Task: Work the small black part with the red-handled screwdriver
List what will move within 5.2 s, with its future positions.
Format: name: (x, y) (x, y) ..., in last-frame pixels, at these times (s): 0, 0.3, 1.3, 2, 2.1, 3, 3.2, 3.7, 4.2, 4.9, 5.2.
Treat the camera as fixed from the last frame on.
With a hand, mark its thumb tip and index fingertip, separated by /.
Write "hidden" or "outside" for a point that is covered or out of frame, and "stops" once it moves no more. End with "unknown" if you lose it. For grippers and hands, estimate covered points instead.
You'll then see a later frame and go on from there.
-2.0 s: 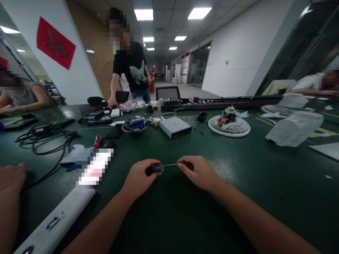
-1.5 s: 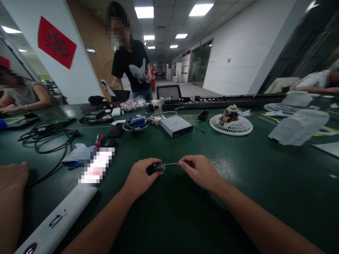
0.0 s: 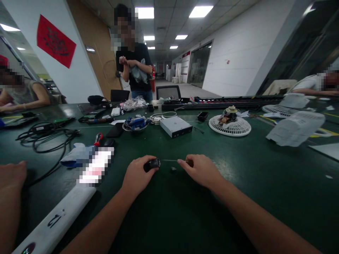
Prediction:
small black cylindrical part: (153, 164) (154, 165) (162, 176) (155, 167) (155, 168) (157, 168) (157, 169) (154, 166) (155, 168) (161, 175) (163, 178)
red-handled screwdriver: (181, 162) (175, 160) (174, 160) (184, 163) (183, 163) (182, 163) (181, 166) (183, 160) (174, 163) (176, 167) (177, 165)
small round metal insert: (173, 169) (173, 169) (173, 169) (173, 169) (173, 169) (173, 169) (173, 169) (173, 169) (170, 173) (170, 177) hidden
left hand: (156, 168)/(157, 160) (157, 168)/(157, 160) (164, 180)/(169, 172) (158, 173)/(160, 162) (158, 172)/(160, 162) (159, 174)/(161, 163) (160, 175)/(161, 165) (158, 170)/(158, 161) (159, 172)/(159, 164) (165, 181)/(167, 171) (165, 184)/(169, 175)
right hand: (178, 161)/(186, 169) (174, 171)/(174, 168) (169, 175)/(175, 172) (180, 161)/(187, 171) (181, 161)/(187, 170) (178, 162)/(183, 170) (177, 163)/(183, 173) (179, 158)/(186, 169) (172, 176)/(171, 172) (171, 174)/(172, 172) (171, 177)/(176, 176)

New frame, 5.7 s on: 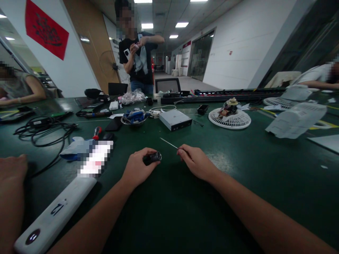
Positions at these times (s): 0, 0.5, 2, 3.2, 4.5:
small black cylindrical part: (154, 157) (155, 160) (162, 165) (150, 155) (149, 156)
red-handled screwdriver: (179, 149) (179, 157) (177, 153) (178, 152) (172, 160)
left hand: (158, 162)/(157, 153) (157, 164)/(159, 156) (165, 172)/(167, 161) (155, 160)/(153, 151) (155, 159)/(153, 151)
right hand: (179, 151)/(176, 156) (178, 157)/(173, 157) (170, 166)/(174, 161) (179, 155)/(173, 152) (172, 173)/(173, 168)

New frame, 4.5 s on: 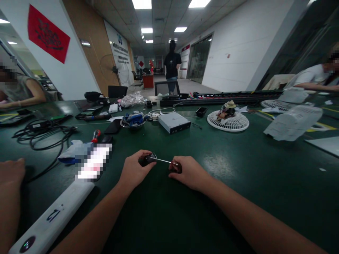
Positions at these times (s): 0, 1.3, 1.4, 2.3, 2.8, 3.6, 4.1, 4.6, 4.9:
small black cylindrical part: (148, 159) (160, 171) (161, 168) (154, 163) (154, 161) (147, 158) (153, 162) (159, 167) (160, 167)
red-handled screwdriver: (171, 163) (174, 160) (174, 160) (179, 158) (179, 157) (174, 157) (174, 159) (176, 154) (179, 153)
small round metal insert: hidden hidden hidden hidden hidden (165, 174) (166, 171) (167, 167) hidden
left hand: (154, 163)/(152, 154) (165, 179)/(169, 167) (164, 175)/(168, 163) (157, 168)/(159, 158) (158, 168)/(159, 158) (151, 161)/(151, 154) (157, 167)/(158, 158) (162, 174)/(165, 163) (163, 173)/(164, 163)
right hand: (171, 176)/(171, 171) (168, 170)/(177, 170) (169, 166)/(177, 169) (178, 158)/(174, 158) (177, 158)/(174, 160) (170, 168)/(172, 161) (168, 166)/(174, 168) (166, 165)/(175, 165) (168, 163)/(178, 164)

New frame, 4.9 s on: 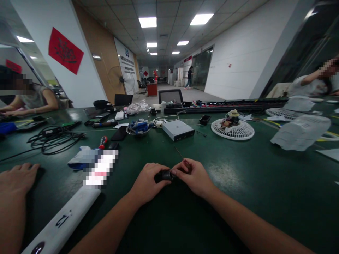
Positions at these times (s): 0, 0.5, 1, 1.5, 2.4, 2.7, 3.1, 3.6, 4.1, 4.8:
small black cylindrical part: (165, 175) (165, 174) (166, 178) (168, 175) (159, 170) (158, 169) (162, 169) (157, 168) (160, 172) (161, 170)
red-handled screwdriver: (184, 161) (183, 163) (178, 171) (176, 168) (183, 168) (183, 168) (187, 154) (171, 161) (177, 167) (181, 162)
small round metal insert: hidden hidden hidden hidden hidden hidden (171, 155) (173, 164) (176, 175) (175, 175)
left hand: (168, 182)/(169, 171) (170, 182)/(171, 171) (170, 185)/(173, 173) (170, 182)/(174, 171) (162, 174)/(163, 166) (161, 173)/(162, 165) (163, 173)/(166, 164) (160, 172)/(162, 163) (163, 178)/(165, 168) (162, 176)/(165, 166)
right hand: (173, 171)/(184, 172) (173, 174)/(175, 172) (174, 177)/(181, 179) (175, 171)/(182, 180) (181, 166)/(177, 168) (182, 165)/(182, 171) (181, 162)/(185, 164) (172, 170)/(169, 159) (178, 179)/(180, 176) (177, 176)/(181, 174)

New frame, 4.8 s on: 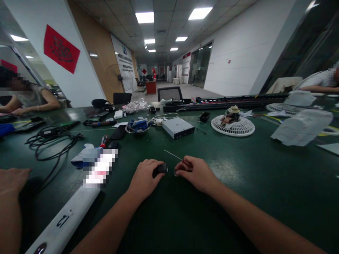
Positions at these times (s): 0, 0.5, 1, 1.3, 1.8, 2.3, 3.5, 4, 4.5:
small black cylindrical part: (162, 169) (167, 173) (167, 173) (155, 163) (159, 166) (154, 160) (165, 169) (166, 173) (168, 177)
red-handled screwdriver: (181, 160) (182, 158) (179, 159) (183, 157) (185, 162) (184, 166) (185, 159) (187, 165) (184, 168)
left hand: (163, 174)/(165, 164) (169, 178)/(173, 167) (168, 178)/(172, 167) (158, 167)/(158, 158) (161, 171)/(163, 162) (157, 164)/(157, 156) (165, 172)/(168, 168) (170, 179)/(172, 171) (172, 184)/(175, 173)
right hand: (177, 174)/(182, 172) (174, 172)/(177, 167) (176, 170)/(177, 167) (186, 157)/(182, 161) (184, 162)/(179, 164) (182, 177)/(189, 176) (173, 173)/(176, 171) (176, 172)/(177, 171) (174, 176)/(179, 176)

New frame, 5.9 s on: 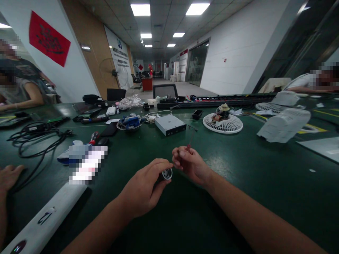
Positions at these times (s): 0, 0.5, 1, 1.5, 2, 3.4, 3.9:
small black cylindrical part: (165, 174) (166, 158) (168, 139) (161, 146) (145, 159) (147, 159) (151, 163)
red-handled screwdriver: (188, 148) (193, 144) (187, 145) (182, 146) (174, 154) (170, 153) (169, 157)
right hand: (178, 154)/(183, 158) (186, 141)/(188, 148) unknown

